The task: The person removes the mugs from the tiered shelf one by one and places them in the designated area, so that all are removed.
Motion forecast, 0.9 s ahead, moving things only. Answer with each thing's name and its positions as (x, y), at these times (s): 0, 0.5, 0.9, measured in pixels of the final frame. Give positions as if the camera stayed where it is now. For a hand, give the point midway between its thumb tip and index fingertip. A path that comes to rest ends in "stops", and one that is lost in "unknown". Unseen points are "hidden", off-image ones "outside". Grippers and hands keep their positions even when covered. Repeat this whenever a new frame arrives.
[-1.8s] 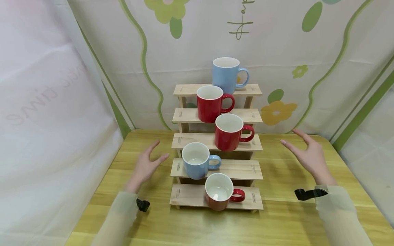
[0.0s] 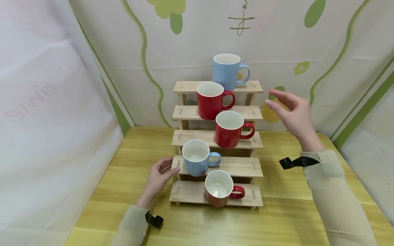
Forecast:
right hand: (270, 95) (261, 73) (251, 67)

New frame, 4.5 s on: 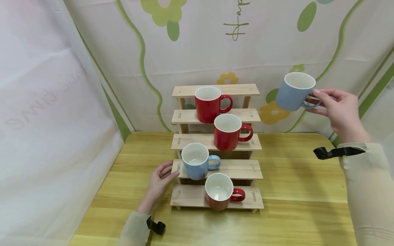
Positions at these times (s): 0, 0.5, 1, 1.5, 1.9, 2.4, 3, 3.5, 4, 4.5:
light blue mug: (295, 92) (286, 115) (276, 133) (272, 136) stops
right hand: (316, 93) (303, 117) (288, 136) (282, 140) (279, 142) (280, 142) (286, 121) (278, 103) (257, 94) (238, 93)

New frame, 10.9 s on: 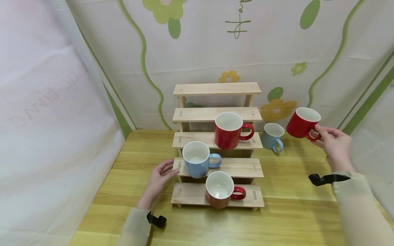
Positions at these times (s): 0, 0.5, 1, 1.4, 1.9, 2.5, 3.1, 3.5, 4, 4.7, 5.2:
red mug: (303, 123) (299, 135) (297, 137) (298, 137) (295, 139) stops
right hand: (319, 127) (309, 140) (306, 144) (305, 144) (308, 140) (305, 125) (278, 127) (263, 126) (250, 126) (245, 129) (245, 126)

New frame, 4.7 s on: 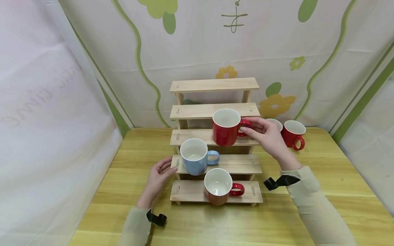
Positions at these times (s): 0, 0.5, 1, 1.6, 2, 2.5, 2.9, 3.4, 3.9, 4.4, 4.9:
red mug: (227, 127) (227, 127) (228, 127) (231, 126) (232, 126) (235, 126) (248, 126) (270, 127) (289, 128) (301, 132) (317, 134)
right hand: (243, 125) (242, 122) (244, 124) (249, 127) (250, 128) (252, 129) (268, 130) (292, 132) (311, 136) (324, 140) (339, 143)

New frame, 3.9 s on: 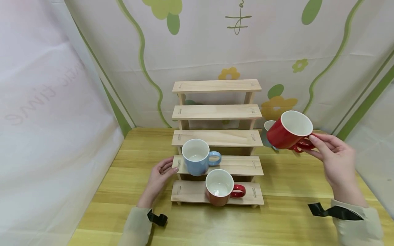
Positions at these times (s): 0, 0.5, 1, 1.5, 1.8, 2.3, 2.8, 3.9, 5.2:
red mug: (291, 130) (303, 134) (320, 137) (329, 143) (332, 142) (330, 131) (322, 133) (316, 136) (320, 135)
right hand: (313, 138) (326, 142) (341, 146) (351, 151) (351, 150) (347, 137) (336, 139) (325, 143) (320, 112)

